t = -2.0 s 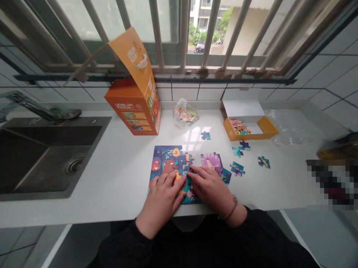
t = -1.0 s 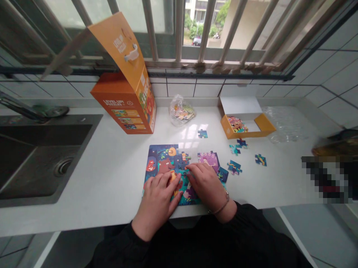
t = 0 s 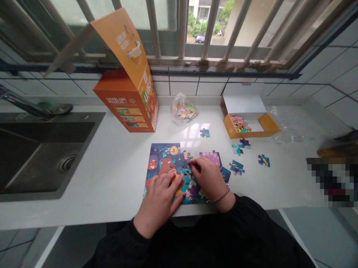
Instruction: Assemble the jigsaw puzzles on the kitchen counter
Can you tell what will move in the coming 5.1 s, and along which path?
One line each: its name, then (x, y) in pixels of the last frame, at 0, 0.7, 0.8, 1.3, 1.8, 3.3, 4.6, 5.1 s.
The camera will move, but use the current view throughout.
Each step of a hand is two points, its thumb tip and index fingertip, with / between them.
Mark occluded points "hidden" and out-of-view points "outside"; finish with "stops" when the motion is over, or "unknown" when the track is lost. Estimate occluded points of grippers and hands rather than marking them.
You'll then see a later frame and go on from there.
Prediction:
dark blue and teal puzzle piece: (186, 167) (185, 166) (186, 166) (186, 163) (186, 164) (196, 164) (186, 166) (210, 166)
right hand: (192, 165)/(188, 165) (191, 165)/(187, 167) (193, 165)/(190, 166) (228, 162)/(226, 160) (192, 166)/(193, 167) (202, 165)/(205, 169) (191, 165)/(194, 169) (215, 166)/(218, 172)

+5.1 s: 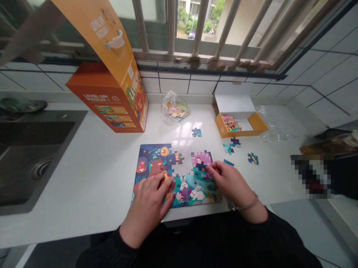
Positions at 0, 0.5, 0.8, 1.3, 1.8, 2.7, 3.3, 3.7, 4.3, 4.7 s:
dark blue and teal puzzle piece: (201, 167) (202, 149) (201, 155) (205, 157) (201, 157) (211, 140) stops
navy and purple puzzle piece: (235, 141) (235, 141) (235, 141) (235, 141) (235, 141) (237, 141) (239, 142) (216, 157) (172, 171) (169, 169)
right hand: (207, 167)/(210, 173) (208, 149)/(212, 156) (203, 156)/(205, 158) (214, 142)/(212, 138) (202, 164)/(198, 157) (242, 148)/(239, 141) (241, 149)/(244, 145) (220, 164)/(220, 159) (183, 176)/(177, 174) (183, 180)/(176, 175)

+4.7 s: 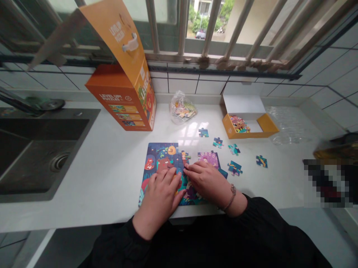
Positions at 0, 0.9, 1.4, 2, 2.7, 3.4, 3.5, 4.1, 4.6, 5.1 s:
dark blue corner puzzle piece: (223, 173) (223, 173) (223, 173) (222, 180) (211, 149) stops
left hand: (182, 189)/(182, 176) (185, 180)/(189, 166) (179, 185)/(183, 171) (180, 185)/(184, 171) (180, 185)/(183, 171) (179, 184)/(183, 171) (179, 185)/(183, 171) (179, 185)/(183, 172) (214, 171)/(213, 158) (213, 171)/(214, 159)
right hand: (190, 178)/(183, 173) (263, 166)/(261, 159) (258, 168)/(259, 160) (227, 182)/(225, 172) (212, 154)/(210, 152) stops

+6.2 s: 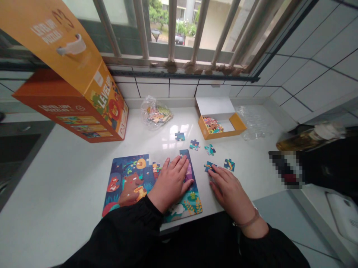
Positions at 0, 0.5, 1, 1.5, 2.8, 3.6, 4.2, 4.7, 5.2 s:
blue puzzle piece with yellow streak: (229, 165) (229, 165) (229, 165) (229, 165) (229, 165) (229, 166) (227, 167) (166, 159) (161, 158)
blue edge puzzle piece with purple tab: (210, 167) (210, 170) (194, 161) (175, 157) stops
left hand: (192, 179)/(191, 162) (173, 204)/(174, 197) (157, 214)/(165, 202) (155, 215)/(164, 202) (180, 181)/(180, 165) (180, 179)/(180, 164) (170, 197)/(174, 194) stops
right hand: (214, 182)/(206, 172) (212, 176)/(212, 165) (196, 169)/(194, 154) (181, 163)/(175, 146) (185, 173)/(179, 158) (223, 169)/(224, 158) (228, 171)/(230, 162) (172, 162)/(170, 155) (168, 162)/(166, 154)

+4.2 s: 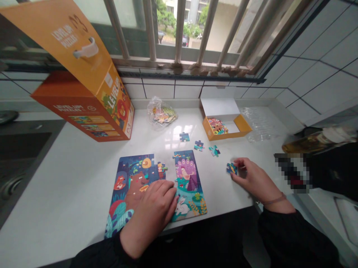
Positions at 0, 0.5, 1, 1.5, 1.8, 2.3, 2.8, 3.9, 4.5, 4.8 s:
blue puzzle piece with yellow streak: (232, 168) (173, 158) (168, 158) (163, 166) (163, 169) (168, 164) (168, 158) (172, 158) stops
left hand: (175, 197)/(178, 193) (175, 198)/(179, 194) (174, 198)/(177, 194) (166, 168)/(166, 169) (168, 169)/(162, 170) (170, 170)/(166, 164) (166, 164)/(169, 158) (169, 162)/(170, 161) stops
right hand: (233, 172)/(234, 163) (177, 162)/(175, 154) (172, 162)/(171, 154) (168, 172)/(173, 162) (178, 169)/(178, 165) (174, 160)/(172, 159) (172, 153)/(172, 153) (180, 158)/(173, 158) (175, 161)/(175, 163) (174, 163)/(175, 167)

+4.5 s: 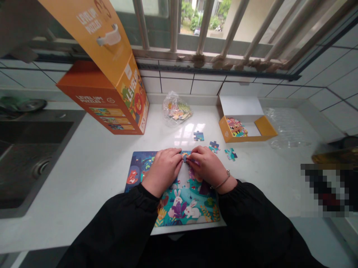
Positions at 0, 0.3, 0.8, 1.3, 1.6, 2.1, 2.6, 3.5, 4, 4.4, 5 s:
turquoise puzzle piece: (231, 153) (231, 153) (231, 153) (230, 153) (232, 156) (189, 182) (186, 181) (186, 176) (182, 167) (182, 174) (183, 178)
left hand: (182, 161)/(184, 160) (182, 162)/(185, 160) (184, 164)/(188, 158) (187, 166)/(190, 159) (177, 160)/(180, 152) (185, 185)/(182, 181) (187, 185)/(177, 182) (182, 184)/(179, 181) (174, 188)/(177, 186) (174, 188)/(177, 186) (178, 193)/(185, 185)
right hand: (188, 160)/(188, 162) (187, 163)/(188, 166) (188, 163)/(183, 161) (230, 156)/(233, 152) (230, 159)/(234, 152) (195, 190)/(190, 176) (192, 180)/(192, 171) (193, 174)/(189, 167) (189, 167)/(184, 166) (189, 174)/(183, 173) (189, 182)/(183, 183)

